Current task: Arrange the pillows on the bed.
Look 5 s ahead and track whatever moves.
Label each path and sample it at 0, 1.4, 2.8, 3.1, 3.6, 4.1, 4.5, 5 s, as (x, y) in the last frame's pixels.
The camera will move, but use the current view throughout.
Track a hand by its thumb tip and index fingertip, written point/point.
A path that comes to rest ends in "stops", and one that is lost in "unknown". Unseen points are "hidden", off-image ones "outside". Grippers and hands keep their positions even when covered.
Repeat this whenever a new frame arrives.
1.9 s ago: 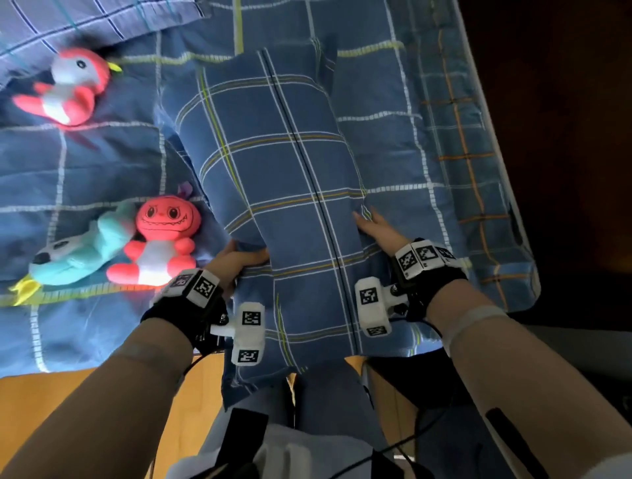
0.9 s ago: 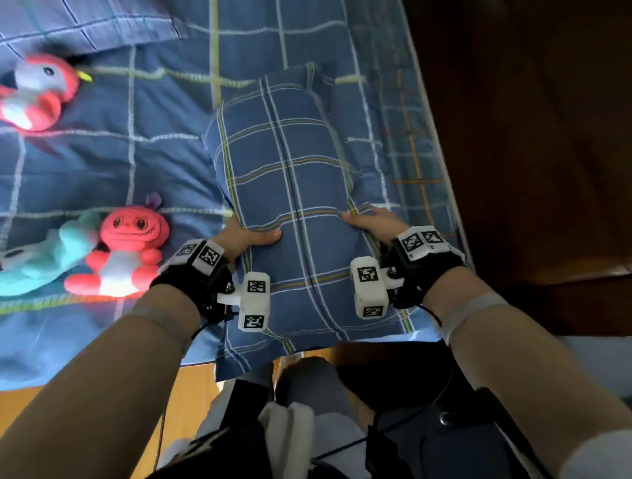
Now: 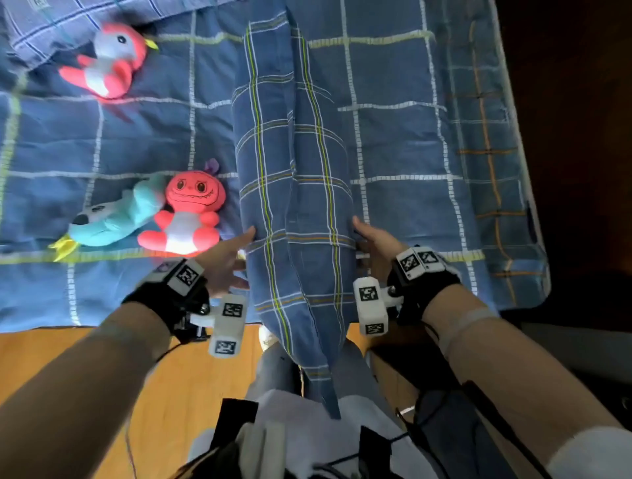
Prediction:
blue plaid pillow: (294, 202) (297, 221) (376, 167) (435, 112) (559, 9) (536, 44) (543, 41) (537, 53)
left hand: (257, 231)/(270, 253) (250, 123)/(251, 146) (301, 171)/(330, 199) (402, 127)/(414, 152) (539, 27)/(528, 63) (534, 93)/(497, 98) (496, 122)/(484, 124) (425, 74)/(418, 74)
right hand: (340, 217)/(335, 233) (336, 133)/(335, 144) (447, 124)/(450, 122) (467, 152)/(475, 103) (615, 39)/outside (549, 116)/(590, 88) (560, 116)/(594, 73) (440, 79)/(441, 86)

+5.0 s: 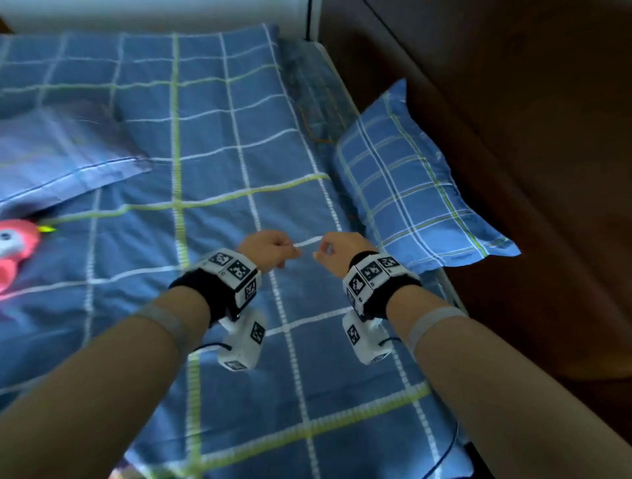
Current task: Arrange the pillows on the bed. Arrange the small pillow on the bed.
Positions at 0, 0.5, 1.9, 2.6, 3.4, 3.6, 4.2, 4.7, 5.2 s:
purple plaid pillow with LOVE SOLE label: (59, 158) (59, 158) (59, 158) (59, 158) outside outside outside outside outside
left hand: (300, 251)/(289, 258) outside outside outside outside outside outside outside outside
right hand: (314, 253)/(320, 254) outside outside outside outside outside outside outside outside

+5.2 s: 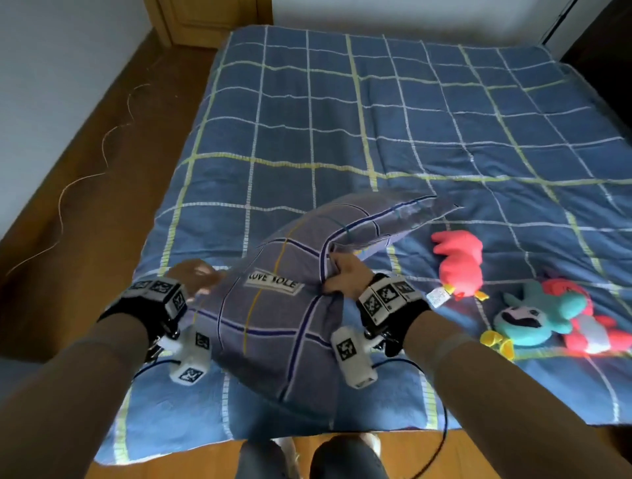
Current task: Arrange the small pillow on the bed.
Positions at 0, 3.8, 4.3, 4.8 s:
purple plaid pillow with LOVE SOLE label: (301, 281) (336, 381) (331, 376) (330, 377)
left hand: (222, 276)/(218, 284) (313, 310)/(311, 314) (290, 271)/(293, 278) (313, 274)/(315, 277)
right hand: (315, 293)/(309, 274) (375, 322)/(373, 323) (394, 286)/(392, 284) (363, 276)/(359, 278)

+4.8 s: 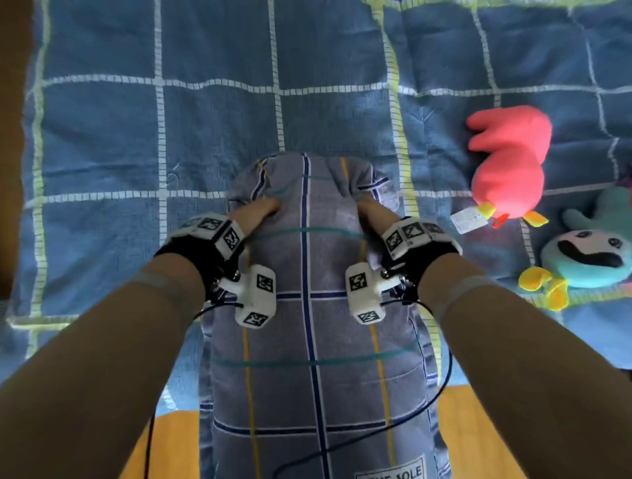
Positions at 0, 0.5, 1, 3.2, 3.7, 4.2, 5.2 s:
purple plaid pillow with LOVE SOLE label: (311, 321) (319, 332) (309, 333) (338, 229) (342, 232) (335, 236) (334, 216)
left hand: (268, 201)/(267, 209) (242, 264)/(270, 279) (222, 274)/(235, 296) (234, 304)/(231, 293) (252, 269)/(253, 275) (303, 233)/(284, 220) (271, 74)/(283, 83)
right hand: (352, 199)/(345, 203) (394, 253)/(384, 266) (401, 284)/(397, 284) (411, 298)/(426, 291) (420, 277)/(426, 278) (372, 242)/(387, 222) (413, 93)/(422, 89)

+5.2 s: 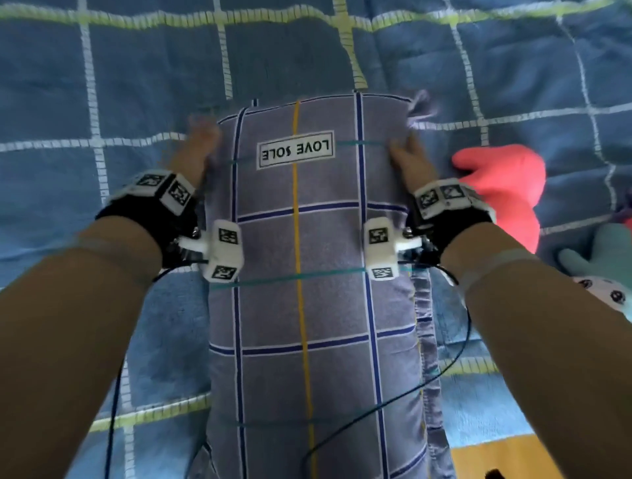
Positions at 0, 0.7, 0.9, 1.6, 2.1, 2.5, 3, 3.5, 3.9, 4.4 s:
purple plaid pillow with LOVE SOLE label: (311, 286) (318, 321) (314, 324) outside hidden hidden hidden hidden hidden outside
left hand: (223, 134)/(239, 142) (255, 294)/(261, 296) (253, 324)/(250, 303) unknown
right hand: (390, 144)/(401, 133) (392, 298)/(390, 288) (380, 318)/(375, 300) outside unknown

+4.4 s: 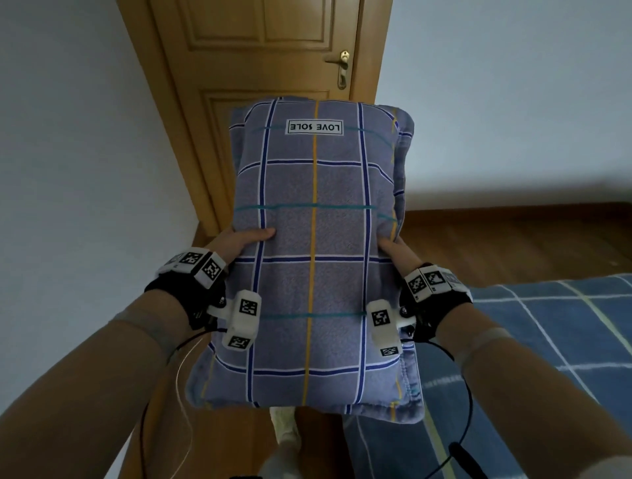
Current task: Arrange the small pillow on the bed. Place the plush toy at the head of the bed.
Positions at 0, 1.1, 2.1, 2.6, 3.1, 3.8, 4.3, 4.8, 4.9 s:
purple plaid pillow with LOVE SOLE label: (313, 257) (465, 105) outside outside outside outside outside outside outside
left hand: (276, 228)/(273, 216) (459, 94)/(458, 99) outside outside outside outside outside outside outside
right hand: (370, 236)/(367, 229) (500, 123)/(502, 126) outside outside outside outside outside outside outside

